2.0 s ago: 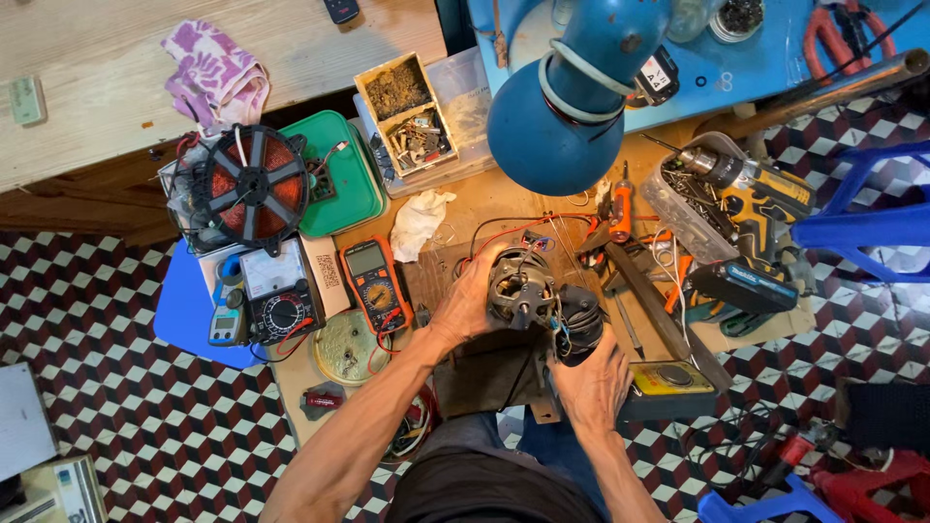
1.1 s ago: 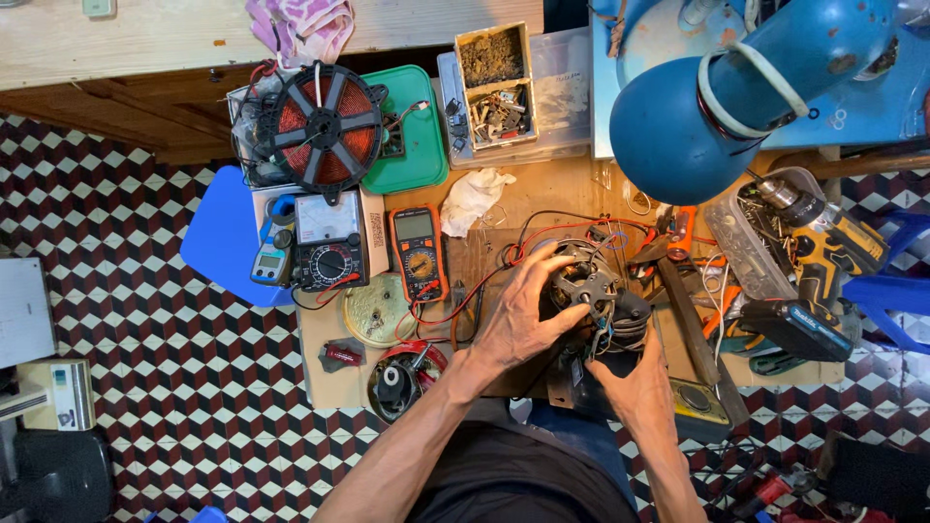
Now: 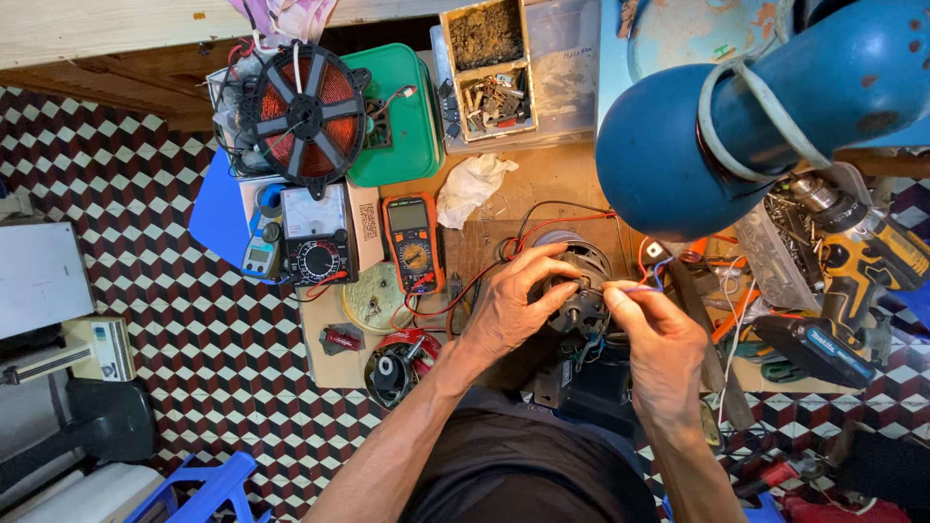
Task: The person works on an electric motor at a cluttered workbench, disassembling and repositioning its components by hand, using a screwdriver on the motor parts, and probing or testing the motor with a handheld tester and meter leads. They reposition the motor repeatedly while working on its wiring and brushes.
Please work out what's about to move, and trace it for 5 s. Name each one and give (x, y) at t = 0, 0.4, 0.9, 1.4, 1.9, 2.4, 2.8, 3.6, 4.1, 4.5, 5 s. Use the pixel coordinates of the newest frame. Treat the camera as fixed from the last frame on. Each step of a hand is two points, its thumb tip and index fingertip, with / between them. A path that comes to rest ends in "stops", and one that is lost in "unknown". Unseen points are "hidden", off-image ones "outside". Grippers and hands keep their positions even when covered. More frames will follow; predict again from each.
electric motor: (577, 292) (571, 285) (566, 286) (561, 292) (557, 292) (557, 294) (544, 299) (543, 317) (562, 318) (575, 315) (577, 315)
small motor brush with blue wire: (639, 282) (620, 287) (611, 252) (613, 292) (612, 299) (616, 292) (606, 289) (602, 285) (603, 274) hidden hidden
left hand: (572, 292)/(573, 270) (568, 287)/(567, 267) (562, 289)/(564, 269) (559, 287)/(559, 269) (561, 290)/(559, 273) (551, 285)/(553, 260) (525, 301)/(521, 269) (532, 336)/(525, 292) (557, 304)/(565, 287) (588, 303)/(582, 287) (571, 302)/(575, 289)
right hand: (613, 296)/(611, 286) (609, 298)/(604, 287) (607, 262)/(599, 256) (626, 296)/(618, 295) (627, 302)/(619, 297) (630, 297)/(620, 297) (625, 292)/(615, 286) (617, 282)/(607, 278) (613, 281)/(599, 276) (623, 297)/(604, 270) (621, 336)/(620, 312)

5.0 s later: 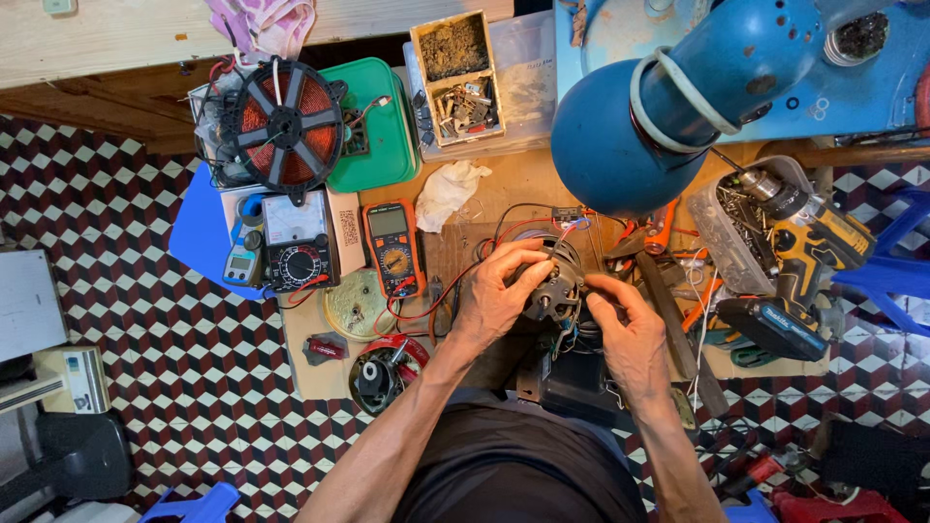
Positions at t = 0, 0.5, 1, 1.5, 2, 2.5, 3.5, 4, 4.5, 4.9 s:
electric motor: (551, 283) (554, 279) (559, 281) (554, 275) (554, 284) (553, 293) (539, 300) stops
left hand: (544, 270)/(547, 260) (545, 265)/(552, 253) (549, 273)/(555, 256) (546, 267)/(551, 255) (537, 277)/(546, 266) (535, 288)/(541, 273) (529, 295)/(532, 277) (516, 290)/(528, 284) (514, 298)/(528, 284) (510, 298)/(526, 283)
right hand: (592, 300)/(591, 279) (593, 304)/(594, 284) (582, 250)/(574, 253) (586, 244)/(577, 245) (581, 245)/(569, 248) (576, 248)/(564, 257) (573, 253)/(562, 256) stops

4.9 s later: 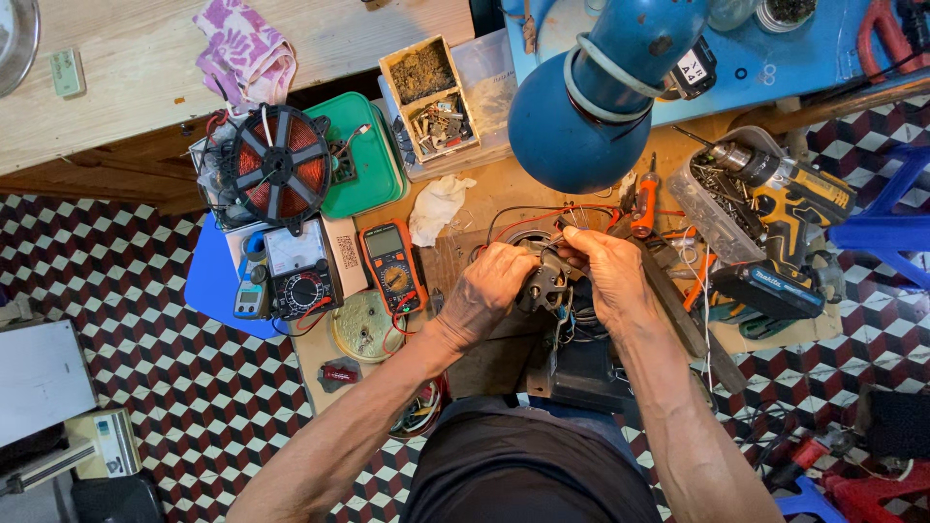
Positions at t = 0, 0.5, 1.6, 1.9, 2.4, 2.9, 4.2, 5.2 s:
electric motor: (545, 275) (543, 275) (553, 272) (563, 271) (583, 266) (589, 279) (537, 271) (553, 252)
coiled power cord bundle: (584, 308) (584, 308) hidden hidden hidden hidden (602, 300) (617, 277)
blue desk lamp: (586, 113) (586, 113) (586, 113) (586, 113) (586, 113) (586, 113) (586, 113) (608, 37)
left hand: (518, 277)/(531, 259) (523, 275)/(532, 259) (512, 261)/(514, 245) (514, 260)/(513, 247) (514, 267)/(510, 252) (514, 275)/(509, 263) (509, 289)/(505, 274) (520, 262)/(515, 250)
right hand: (571, 233)/(561, 238) (574, 233)/(562, 239) (529, 274)/(530, 261) (518, 269)/(528, 259) (542, 248)/(556, 236) (529, 264)/(543, 267) (588, 364)/(637, 306) outside

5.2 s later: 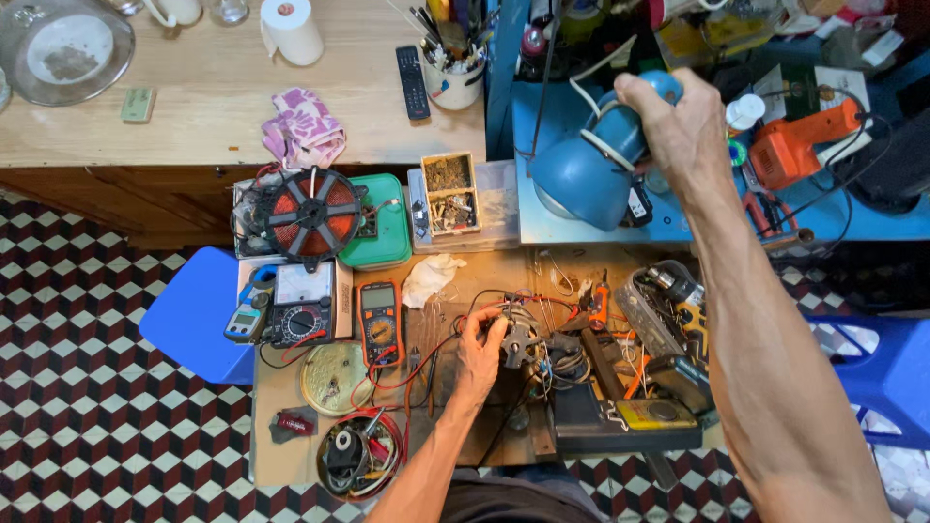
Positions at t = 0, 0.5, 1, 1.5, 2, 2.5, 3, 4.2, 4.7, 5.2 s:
electric motor: (517, 337) (521, 342) (513, 340) (513, 340) (513, 340) (496, 337) (488, 338) (546, 344) (552, 347) (558, 347)
blue desk lamp: (587, 174) (597, 208) stops
metal tweezers: hidden hidden hidden hidden hidden (653, 320) (622, 344) (532, 327) (520, 331) (515, 327)
left hand: (502, 320)/(498, 312) (505, 334)/(501, 322) (384, 353)/(393, 352) (498, 382)/(476, 360) (508, 374)/(497, 356) (558, 340)/(543, 317) (567, 337)/(547, 309) (517, 314)/(520, 304) stops
right hand: (625, 83)/(641, 98) (658, 195)/(702, 157) (690, 409)/(700, 393) (597, 314)/(597, 313) (570, 294)/(578, 293) (667, 305)/(652, 294) (622, 355)/(609, 336) (530, 349)/(530, 349) (508, 343)/(514, 352) (501, 337)/(503, 349)

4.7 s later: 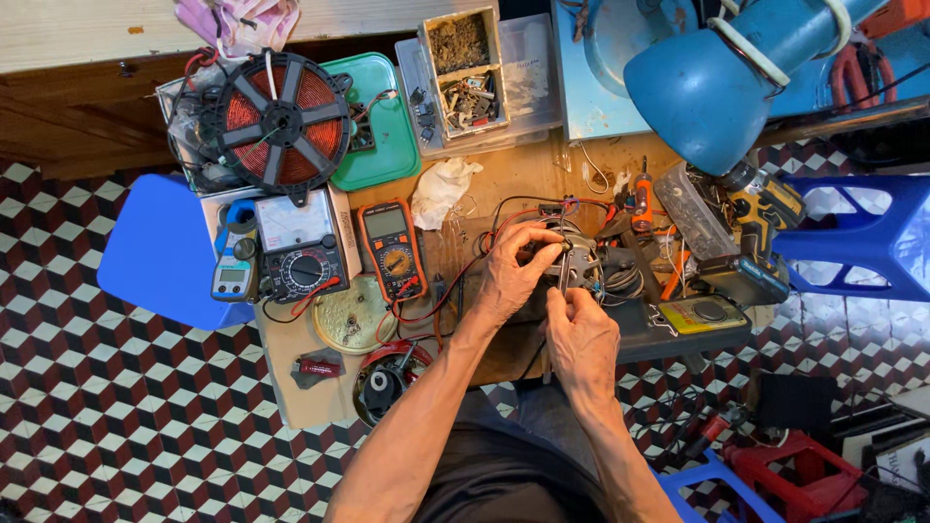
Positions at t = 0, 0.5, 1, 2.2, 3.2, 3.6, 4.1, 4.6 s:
electric motor: (568, 261) (573, 260) (572, 261) (541, 259) (542, 262) (530, 259) stops
metal tweezers: (564, 273) (557, 268) (556, 265) (553, 281) (544, 287) stops
left hand: (556, 251)/(556, 240) (554, 250)/(554, 240) (551, 247)/(551, 239) (549, 262)/(548, 254) (538, 262)/(536, 256) (532, 264)/(531, 255) stops
right hand: (552, 290)/(556, 296) (543, 284)/(543, 294) (544, 279)/(548, 287) (541, 293)/(537, 301) (535, 298)/(528, 307) (535, 304)/(527, 311) (536, 305)/(531, 308) (531, 302)/(522, 309)

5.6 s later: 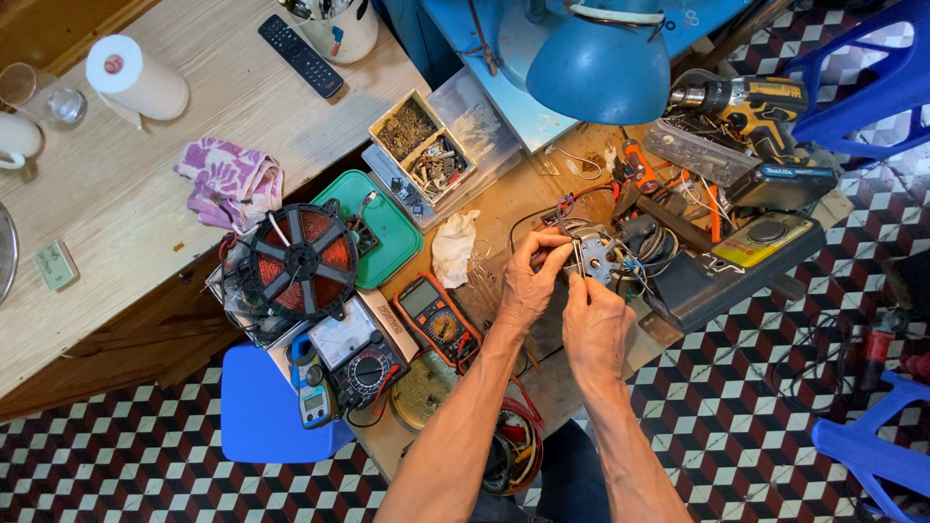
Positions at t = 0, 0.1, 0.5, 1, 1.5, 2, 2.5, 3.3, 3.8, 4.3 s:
electric motor: (591, 256) (591, 254) (592, 254) (591, 255) (594, 252) (594, 244) (579, 230) (579, 230) (579, 230) hidden
metal tweezers: (578, 260) (579, 260) (580, 260) (584, 267) (616, 285) (688, 202) (702, 226) hidden hidden hidden
left hand: (566, 249)/(562, 243) (566, 249)/(563, 242) (566, 248)/(562, 241) (565, 248)/(561, 243) (567, 246)/(563, 240) (570, 240)/(567, 233) (527, 269)/(525, 257) (487, 289)/(473, 272) (461, 238)/(439, 221) (352, 17)/(347, 12)
right hand: (577, 275)/(577, 297) (578, 274)/(579, 293) (577, 277)/(568, 289) (580, 285)/(571, 295) (619, 295)/(600, 311) (671, 191)/(659, 204) (711, 242)/(686, 235) (542, 312)/(539, 272) (524, 277)/(507, 229) (421, 142)/(441, 59)

